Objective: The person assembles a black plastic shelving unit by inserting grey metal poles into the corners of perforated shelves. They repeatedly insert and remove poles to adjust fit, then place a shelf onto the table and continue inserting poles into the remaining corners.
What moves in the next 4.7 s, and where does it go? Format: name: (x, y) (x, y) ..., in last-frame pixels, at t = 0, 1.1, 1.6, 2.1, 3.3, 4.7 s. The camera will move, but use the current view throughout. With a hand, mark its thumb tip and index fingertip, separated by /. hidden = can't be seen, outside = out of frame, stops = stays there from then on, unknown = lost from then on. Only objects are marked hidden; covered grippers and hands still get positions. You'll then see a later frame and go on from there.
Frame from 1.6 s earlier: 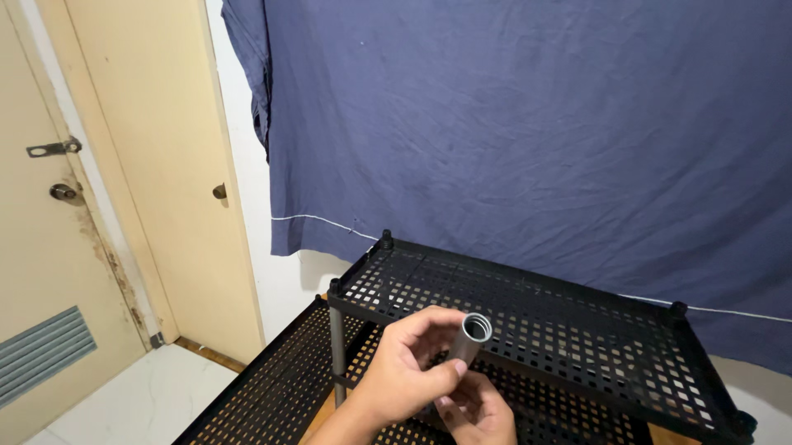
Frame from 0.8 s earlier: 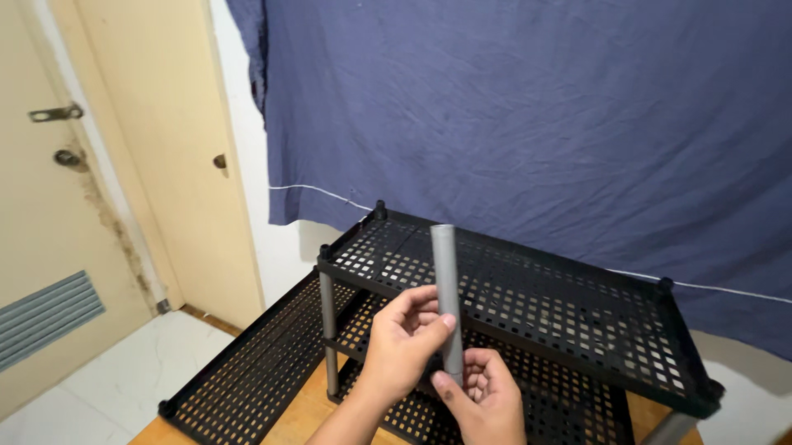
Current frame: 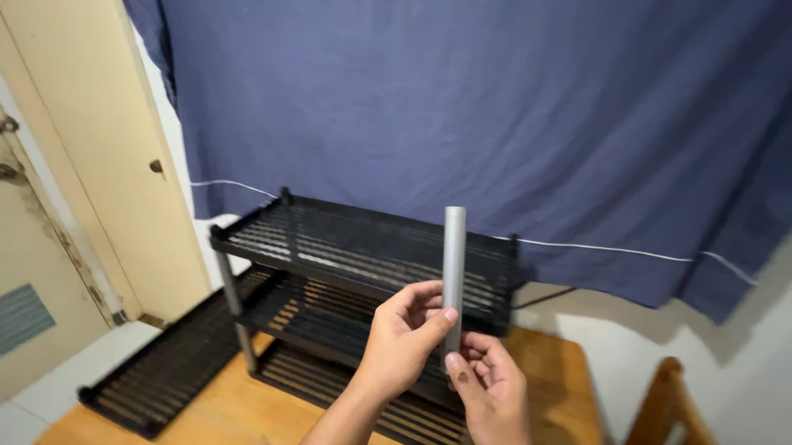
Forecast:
grey metal pole: (453, 284) (599, 435) outside outside outside hidden
black perforated plastic shelf: (365, 251) (365, 251) (365, 251) (365, 251) (365, 251) (402, 268)
left hand: (449, 313)/(447, 287) outside/(567, 433) outside outside outside (536, 329)/(523, 318)
right hand: (453, 360)/(456, 339) outside outside outside outside (517, 349)/(508, 326)

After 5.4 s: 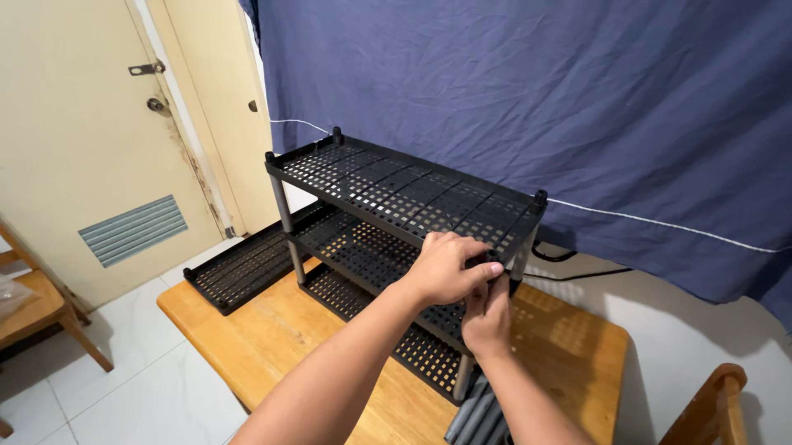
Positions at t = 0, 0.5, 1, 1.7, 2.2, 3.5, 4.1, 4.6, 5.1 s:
black perforated plastic shelf: (402, 195) (403, 195) (404, 192) (405, 192) (405, 196) (405, 196) (405, 196) (380, 187) (373, 186)
left hand: (497, 271)/(487, 252) (498, 270)/(488, 252) (507, 255)/(495, 250) (505, 252)/(493, 242) (388, 210)/(390, 210) (178, 204)/(191, 206) (246, 156)/(246, 153) (269, 159)/(267, 158) (266, 158)/(266, 159)
right hand: (477, 281)/(480, 264) (479, 278)/(481, 274) (484, 272)/(486, 266) (481, 272)/(483, 273) (502, 286)/(522, 274) (298, 234)/(304, 231) (290, 208)/(297, 205) (270, 183)/(275, 180) (273, 183)/(278, 184)

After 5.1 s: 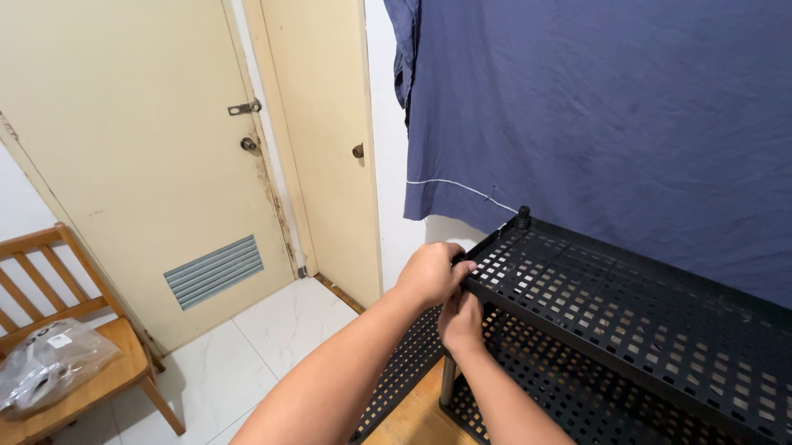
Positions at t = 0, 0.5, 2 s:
black perforated plastic shelf: (637, 315) (637, 307) (751, 370)
left hand: (472, 264)/(462, 260) (474, 260)/(463, 257) (462, 335)/(450, 318)
right hand: (452, 284)/(450, 280) (449, 279)/(452, 282) (547, 362)/(546, 337)

